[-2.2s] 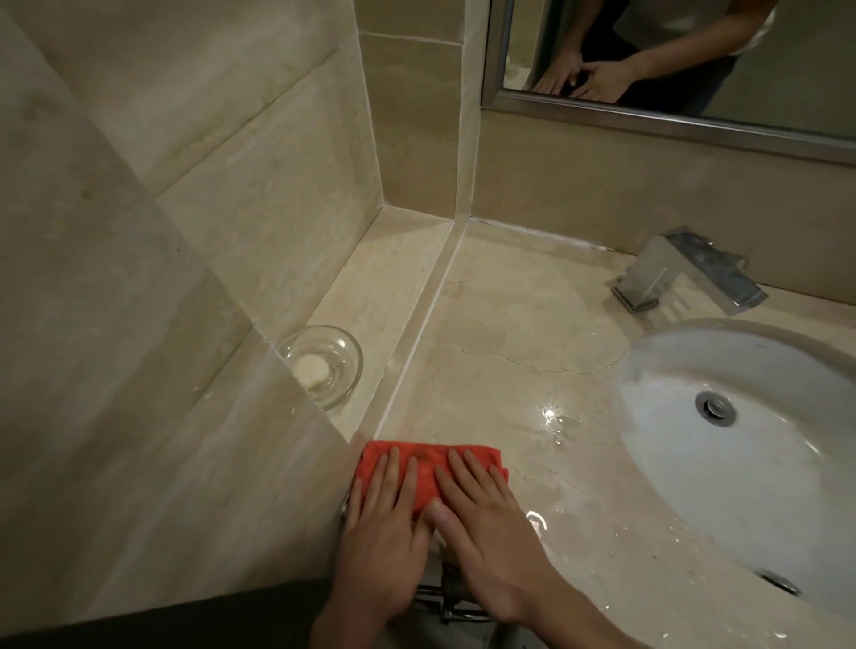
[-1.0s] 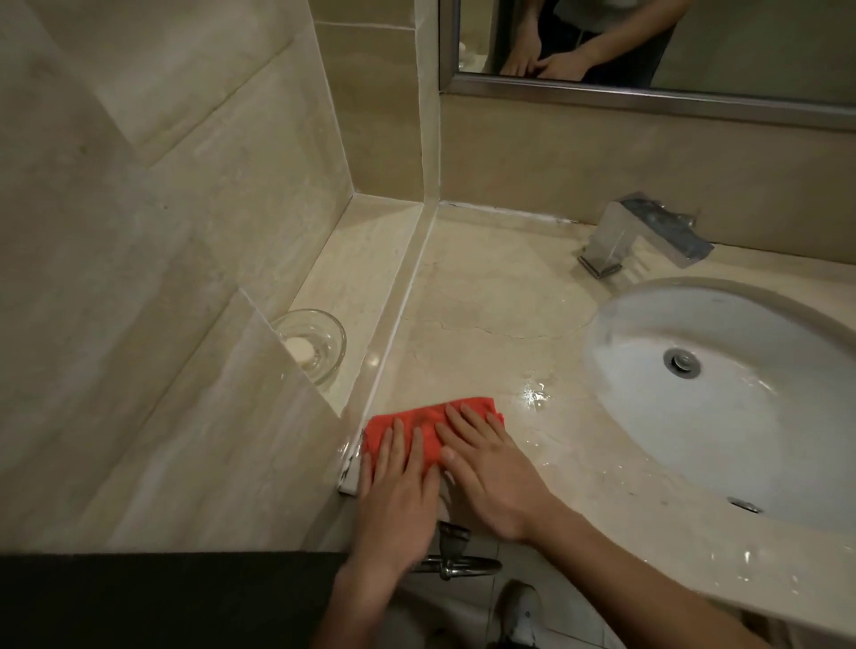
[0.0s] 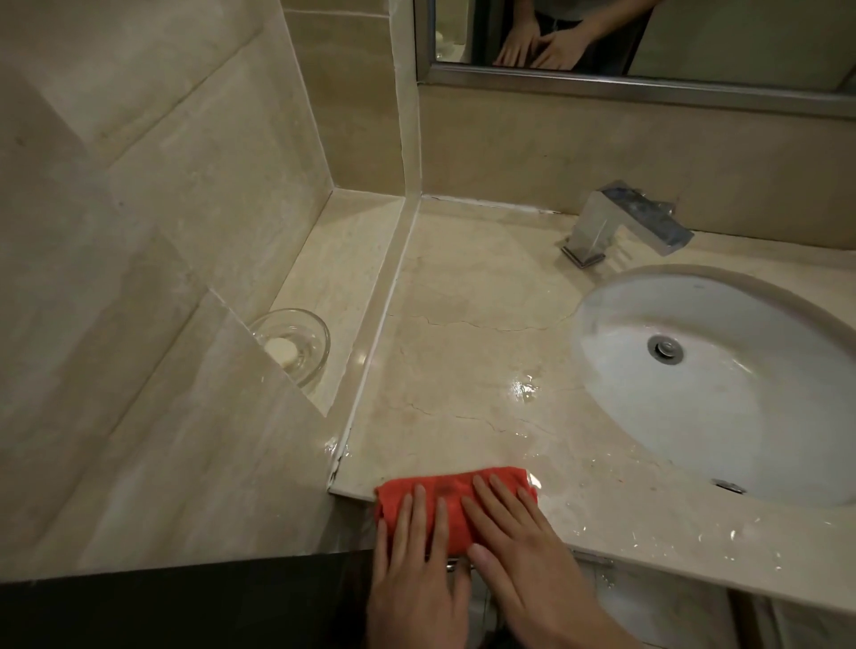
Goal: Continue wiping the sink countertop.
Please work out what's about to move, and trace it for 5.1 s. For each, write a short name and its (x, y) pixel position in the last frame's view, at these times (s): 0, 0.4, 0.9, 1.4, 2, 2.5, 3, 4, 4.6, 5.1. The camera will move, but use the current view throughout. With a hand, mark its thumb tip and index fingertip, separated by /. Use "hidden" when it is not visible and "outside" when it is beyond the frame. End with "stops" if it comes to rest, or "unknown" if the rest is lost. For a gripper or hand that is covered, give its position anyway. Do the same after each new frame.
red cleaning cloth: (455, 510) (463, 418) (497, 468) (514, 456) (524, 453) (538, 391) (527, 457) (553, 437) (526, 349) (530, 339)
left hand: (464, 548)/(439, 510) (460, 430)/(450, 386) (499, 489)/(486, 435) (518, 492)/(500, 431) (518, 474)/(508, 429) (521, 397)/(516, 365) (515, 473)/(507, 428) (537, 423)/(529, 401) (528, 367)/(519, 338) (524, 356)/(522, 334)
right hand: (463, 538)/(457, 497) (469, 441)/(473, 394) (513, 505)/(508, 452) (533, 489)/(526, 438) (543, 487)/(539, 441) (548, 404)/(554, 377) (541, 492)/(537, 447) (580, 447)/(571, 406) (531, 369)/(531, 344) (539, 350)/(539, 333)

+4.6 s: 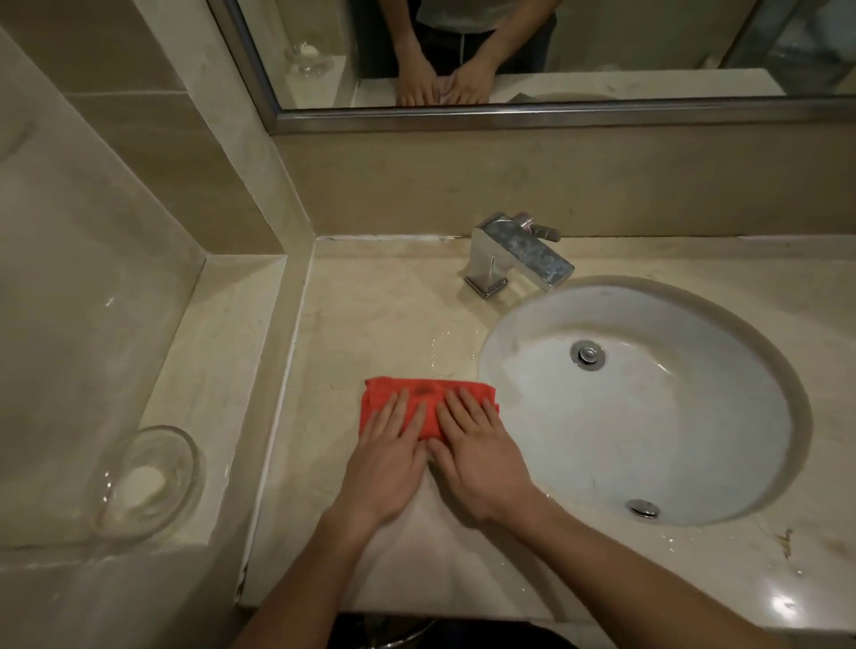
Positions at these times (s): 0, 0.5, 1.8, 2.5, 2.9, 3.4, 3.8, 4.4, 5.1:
red cleaning cloth: (428, 409) (426, 403) (427, 304) (452, 328) (450, 320) (456, 346) (461, 372) stops
left hand: (427, 435)/(424, 393) (417, 430)/(425, 390) (434, 295)/(430, 275) (488, 324)/(472, 289) (485, 309)/(456, 276) (474, 336)/(469, 316) (472, 355)/(478, 338) (493, 369)/(475, 321) (486, 360)/(463, 327)
right hand: (431, 436)/(436, 397) (425, 429)/(440, 388) (430, 323)/(420, 342) (566, 349)/(506, 359) (594, 359)/(529, 365) (602, 370)/(536, 378) (589, 363)/(525, 372) (582, 361)/(521, 369) (538, 362)/(505, 380)

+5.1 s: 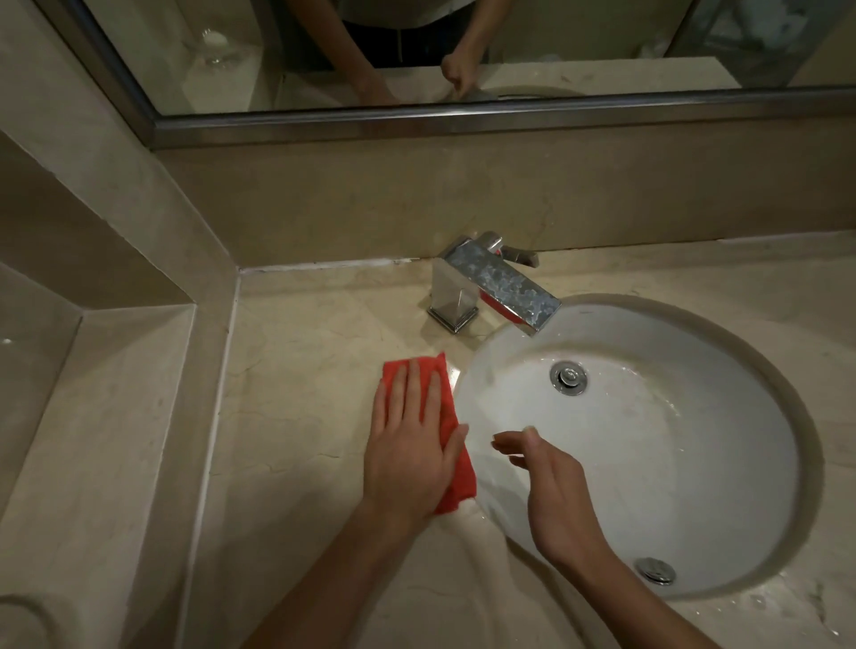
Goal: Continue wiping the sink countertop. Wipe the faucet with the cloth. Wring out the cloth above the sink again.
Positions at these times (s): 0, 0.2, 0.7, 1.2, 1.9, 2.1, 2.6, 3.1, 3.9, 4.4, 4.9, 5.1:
red cleaning cloth: (429, 432) (424, 417) (441, 401) (522, 304) (509, 286) (559, 331) (534, 315) (512, 294) (618, 464) (667, 475) (701, 436) (681, 451)
left hand: (464, 417)/(431, 373) (428, 363)/(415, 332) (428, 361)/(411, 366) (507, 266)/(497, 239) (476, 250)/(466, 227) (530, 292)/(516, 266) (509, 276)/(499, 253) (485, 252)/(473, 229) (576, 435)/(556, 380) (611, 409)/(599, 389) (680, 394)/(625, 410) (683, 398)/(621, 414)
right hand: (530, 427)/(489, 442) (450, 426)/(464, 406) (460, 422)/(487, 432) (547, 286)/(552, 290) (529, 265)/(537, 268) (589, 313)/(590, 314) (561, 294)/(562, 298) (540, 277)/(541, 280) (638, 426)/(632, 423) (712, 444)/(681, 437) (715, 483)/(693, 407) (693, 521)/(692, 463)

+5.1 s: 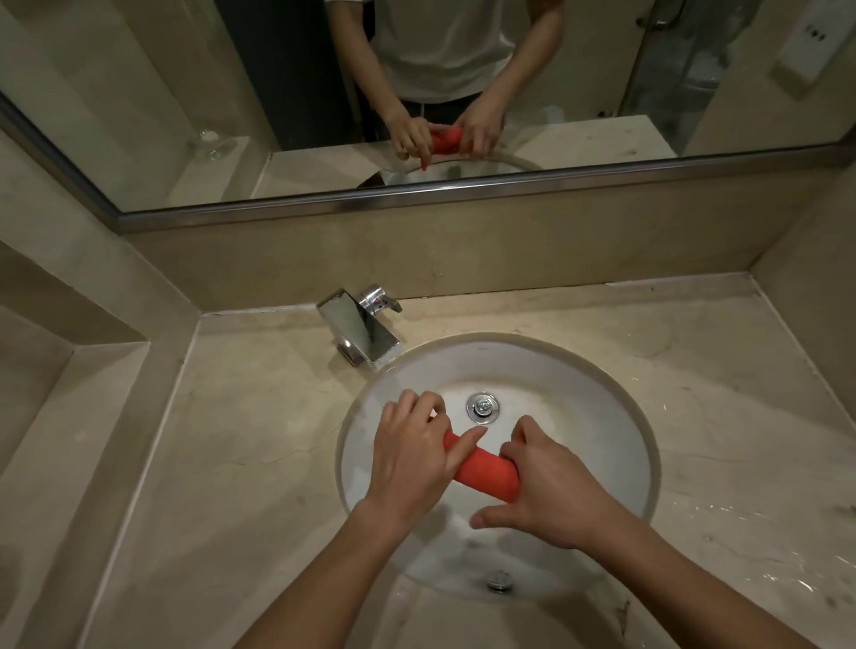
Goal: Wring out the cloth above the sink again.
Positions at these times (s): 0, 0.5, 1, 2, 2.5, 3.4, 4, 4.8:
red cleaning cloth: (479, 466) (473, 470) (458, 465) (473, 460) (455, 443) (457, 434) (464, 425) (465, 445)
left hand: (475, 421)/(444, 435) (466, 414)/(428, 445) (394, 386)/(458, 384) (439, 329)/(455, 364) (438, 364)/(439, 395) (449, 351)/(432, 388) (424, 354)/(420, 386) (440, 342)/(428, 388)
right hand: (467, 522)/(500, 479) (476, 523)/(503, 489) (429, 502)/(440, 503) (497, 426)/(409, 477) (471, 473)/(482, 448) (431, 486)/(468, 470) (449, 454)/(461, 450) (446, 453)/(450, 457)

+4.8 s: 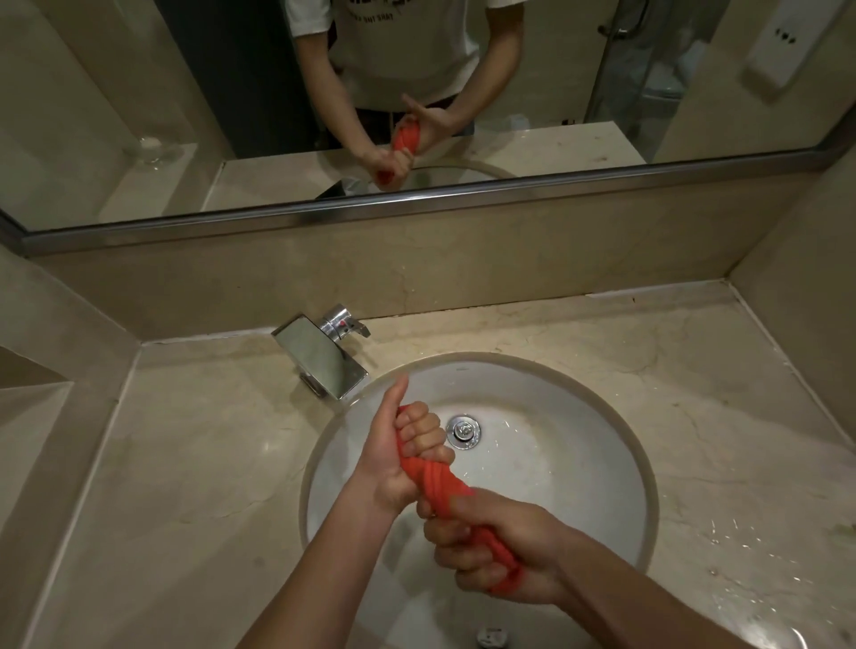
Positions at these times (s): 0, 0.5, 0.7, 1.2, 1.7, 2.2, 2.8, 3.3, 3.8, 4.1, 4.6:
red cleaning cloth: (447, 495) (431, 481) (429, 499) (449, 497) (442, 501) (434, 506) (439, 506) (419, 521) (245, 628) outside outside
left hand: (414, 372)/(402, 427) (385, 422)/(399, 453) (385, 438)/(408, 469) (404, 389)/(400, 438) unknown
right hand: (425, 514)/(431, 514) (463, 481)/(453, 478) (462, 500)/(457, 496) (417, 535)/(439, 531) unknown

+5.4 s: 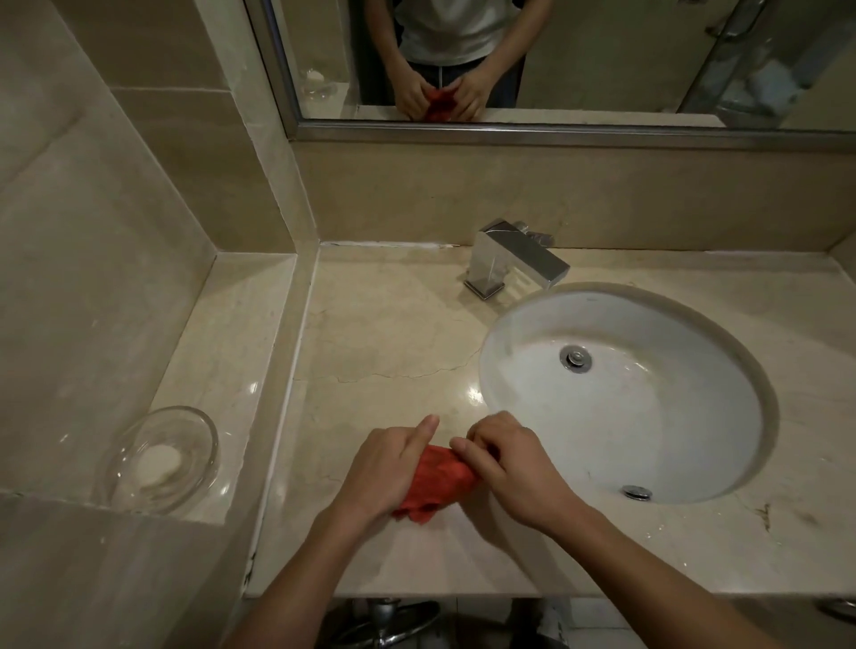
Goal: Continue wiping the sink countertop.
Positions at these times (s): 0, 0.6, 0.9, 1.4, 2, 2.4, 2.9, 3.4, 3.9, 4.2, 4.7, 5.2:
red cleaning cloth: (436, 480) (450, 499) (446, 425) (452, 463) (450, 482) (442, 418) (451, 453) (504, 527) (539, 523) (552, 526) (570, 567) (557, 483)
left hand: (436, 412)/(412, 465) (420, 416)/(395, 466) (410, 363)/(388, 414) (415, 409)/(399, 461) (452, 501)/(447, 462) (439, 426)/(436, 392) (443, 451)/(432, 418) (501, 538)/(484, 487) (539, 538)/(519, 484) (549, 534)/(532, 481) (573, 583)/(544, 525) (556, 494)/(534, 444)
right hand: (454, 435)/(482, 465) (464, 431)/(499, 462) (493, 377)/(511, 420) (488, 415)/(512, 460) (453, 503)/(453, 457) (445, 430)/(454, 390) (461, 462)/(477, 426) (518, 546)/(530, 498) (554, 547)/(564, 497) (563, 540)/(572, 489) (589, 587)/(594, 529) (574, 493)/(584, 451)

